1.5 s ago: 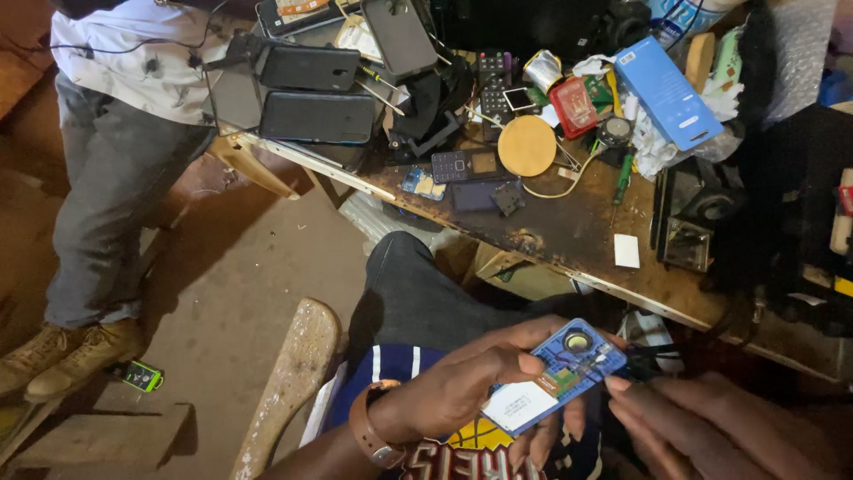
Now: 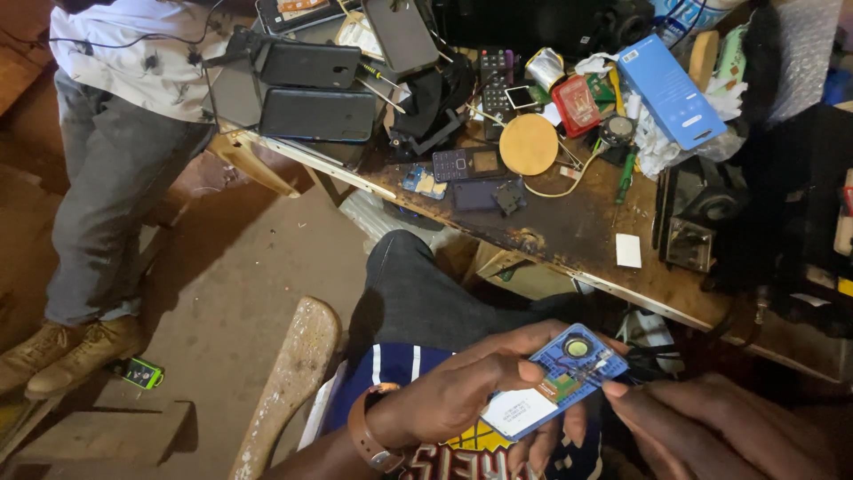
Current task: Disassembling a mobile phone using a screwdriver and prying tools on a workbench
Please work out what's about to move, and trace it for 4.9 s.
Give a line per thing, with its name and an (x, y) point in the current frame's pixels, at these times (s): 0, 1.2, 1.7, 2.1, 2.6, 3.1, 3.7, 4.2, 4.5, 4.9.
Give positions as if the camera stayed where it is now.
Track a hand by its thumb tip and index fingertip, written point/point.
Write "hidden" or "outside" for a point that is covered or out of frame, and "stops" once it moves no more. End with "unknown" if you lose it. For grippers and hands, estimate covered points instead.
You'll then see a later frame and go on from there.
left hand: (542, 361)/(612, 352) (551, 360)/(615, 347) (547, 359)/(617, 331) (551, 364)/(614, 334) (543, 369)/(619, 347) (548, 370)/(626, 352) (552, 373)/(626, 350) (550, 372)/(621, 349) (554, 373)/(618, 344) (560, 383)/(616, 352)
right hand: (636, 448)/(606, 382) (630, 456)/(614, 381) (630, 442)/(613, 380) (616, 445)/(600, 375) (631, 447)/(609, 389) outside/(610, 394) (648, 468)/(628, 406) (646, 469)/(627, 407) (645, 464)/(620, 394) outside/(626, 397)

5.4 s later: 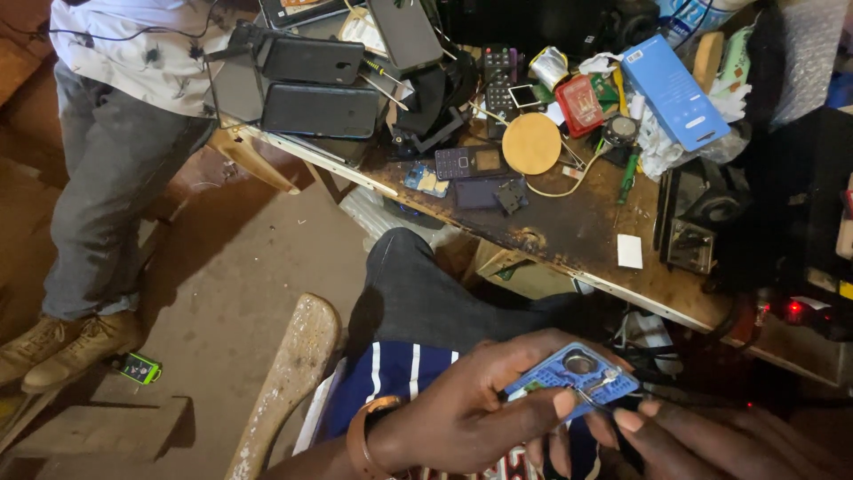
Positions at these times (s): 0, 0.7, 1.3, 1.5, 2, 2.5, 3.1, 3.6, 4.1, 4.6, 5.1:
blue phone body: (568, 389) (572, 392) (573, 396) (572, 396) (573, 395) (569, 391) (522, 363) (440, 334) (447, 342) (455, 339) (476, 347)
thin black tweezers: (662, 396) (664, 396) (665, 397) (665, 397) (664, 397) (669, 395) (662, 257) (651, 249) (642, 243) stops
left hand: (572, 389)/(616, 365) (579, 393)/(621, 375) (578, 395)/(625, 378) (574, 394)/(626, 369) (578, 397)/(625, 376) (576, 385)/(617, 359) (533, 356)/(556, 329) (448, 328)/(470, 300) (436, 354)/(482, 295) (436, 339)/(461, 260) (449, 360)/(480, 279)
right hand: (640, 479)/(625, 413) outside/(626, 415) outside/(623, 417) outside/(624, 418) (645, 464)/(617, 397) (618, 472)/(617, 410) (665, 271)/(651, 236) (582, 220)/(584, 195) (500, 195)/(513, 183) (466, 347)/(453, 322) (478, 355)/(484, 360)

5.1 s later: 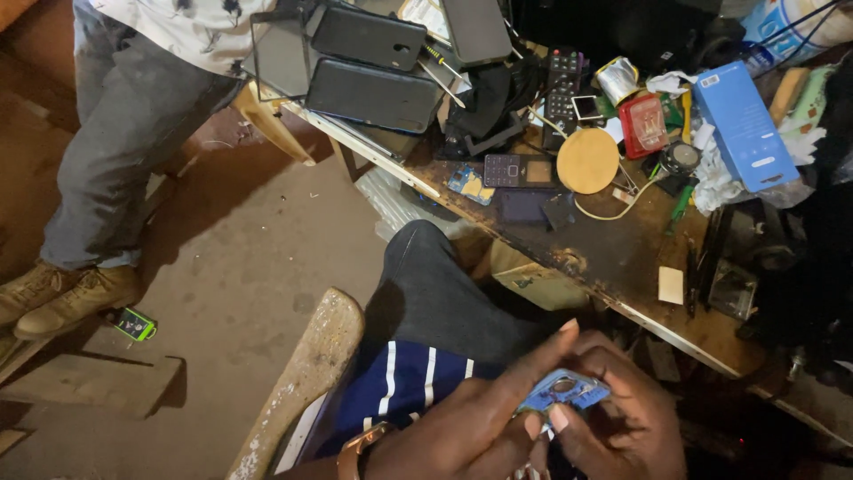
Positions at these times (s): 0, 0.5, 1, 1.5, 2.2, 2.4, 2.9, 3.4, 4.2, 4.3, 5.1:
blue phone body: (557, 396) (539, 415) (512, 358) (480, 335) (492, 340) (504, 342) (530, 359) (534, 362) (535, 368) (535, 370) (546, 380)
small black inner cover plate: (558, 211) (558, 211) (558, 211) (558, 211) (598, 228) (601, 263) (556, 327) (543, 325) (543, 335) (545, 339) (555, 344)
left hand: (541, 415)/(569, 321) (528, 415)/(581, 342) (510, 354)/(538, 295) (484, 330)/(501, 272) (499, 336)/(513, 274) (509, 339)/(524, 278) (539, 355)/(558, 295) (541, 350)/(561, 295) (538, 355)/(552, 297) (539, 357)/(551, 296) (553, 367)/(568, 307)
right hand: (557, 403)/(554, 404) (557, 424)/(544, 406) (619, 259)/(613, 241) (556, 228)/(568, 208) (610, 231)/(616, 234) (610, 268)/(634, 278) (567, 362)/(566, 348) (563, 367)/(550, 342) (619, 332)/(626, 312) (636, 341)/(652, 275) (570, 344)/(583, 335)

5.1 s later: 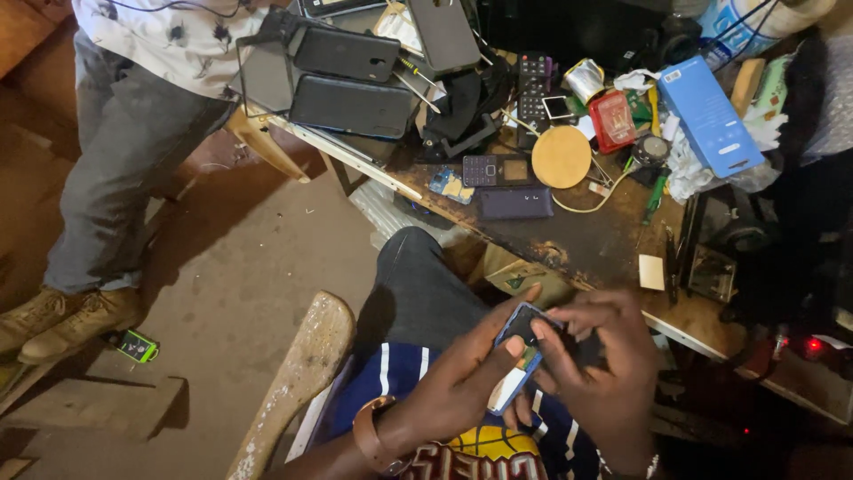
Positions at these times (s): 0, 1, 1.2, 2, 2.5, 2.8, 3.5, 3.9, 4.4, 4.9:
blue phone body: (520, 359) (539, 372) (543, 373) (533, 372) (520, 371) (533, 371) (530, 373) (530, 376) (534, 393) (541, 391)
small black inner cover plate: (530, 327) (553, 341) (557, 343) (548, 341) (536, 336) (546, 340) (545, 340) (542, 340) hidden hidden
left hand: (522, 344)/(539, 290) (539, 358)/(558, 295) (542, 356)/(561, 296) (533, 356)/(557, 301) (490, 324)/(547, 296) (500, 336)/(555, 299) (496, 328)/(553, 302) (497, 330)/(554, 305) (496, 351)/(571, 321) (507, 346)/(576, 322)
right hand: (541, 323)/(553, 314) (544, 330)/(541, 358) (543, 331)/(542, 362) (556, 344)/(563, 377) (544, 396)/(561, 325) (504, 429)/(565, 308) (522, 432)/(536, 378) (543, 416)/(536, 386) (595, 369)/(574, 339) (566, 353)/(573, 303)

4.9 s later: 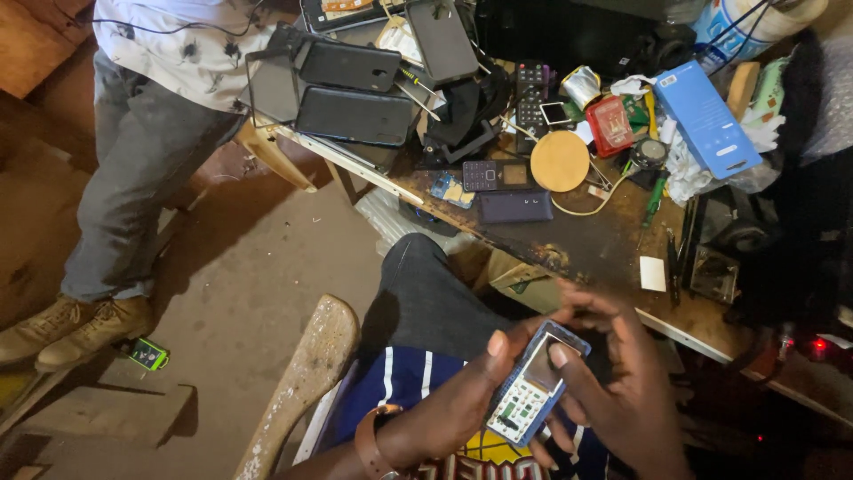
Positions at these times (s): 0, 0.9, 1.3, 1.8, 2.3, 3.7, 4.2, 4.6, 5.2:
blue phone body: (537, 384) (502, 289) (505, 239) (457, 199) (427, 183) (451, 195) (469, 207) (488, 226) (487, 232)
dark phone front housing with keypad: (496, 175) (496, 175) (496, 175) (496, 175) (487, 164) (516, 150) (501, 197) (540, 243) (562, 264)
left hand: (501, 339)/(571, 318) (471, 267)/(507, 228) (478, 202)/(526, 196) (420, 169)/(474, 160) (384, 157)/(439, 138) (425, 174)/(457, 147) (491, 239)/(474, 162) (510, 258)/(503, 173) (466, 198)/(507, 190)
right hand: (561, 346)/(567, 299) (637, 459)/(553, 474) (645, 363)/(592, 361) (488, 311)/(484, 291) (502, 175)/(501, 162) (544, 133)/(537, 133) (529, 207)/(561, 162) (554, 226)/(540, 240) (584, 234)/(552, 235)

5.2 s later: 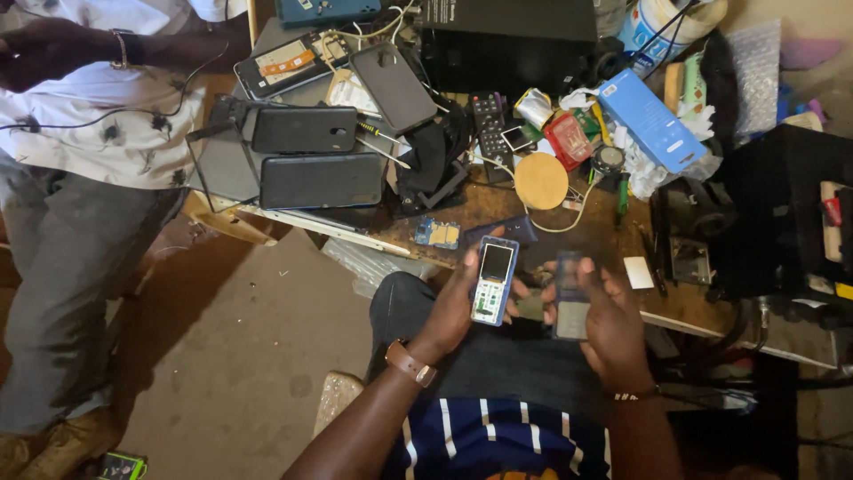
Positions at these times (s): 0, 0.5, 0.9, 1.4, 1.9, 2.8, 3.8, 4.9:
blue phone body: (493, 280) (485, 279) (485, 283) (489, 278) (504, 285) (541, 306) (552, 315) (555, 324)
dark phone front housing with keypad: (572, 296) (547, 277) (499, 273) (497, 270) (505, 281) (541, 302) (552, 310) (555, 317)
left hand: (469, 254)/(500, 231) (489, 263)/(500, 254) (449, 255)/(499, 232) (454, 246)/(488, 226) (498, 274)/(496, 233) (518, 293)/(537, 277) (534, 319)/(553, 299) (541, 332)/(554, 303)
right hand: (584, 262)/(552, 266) (538, 301)/(554, 245) (488, 292)/(521, 248) (483, 284)/(511, 243) (527, 273)/(535, 232) (575, 278)/(572, 268) (565, 323)/(559, 307) (579, 336)/(576, 320)

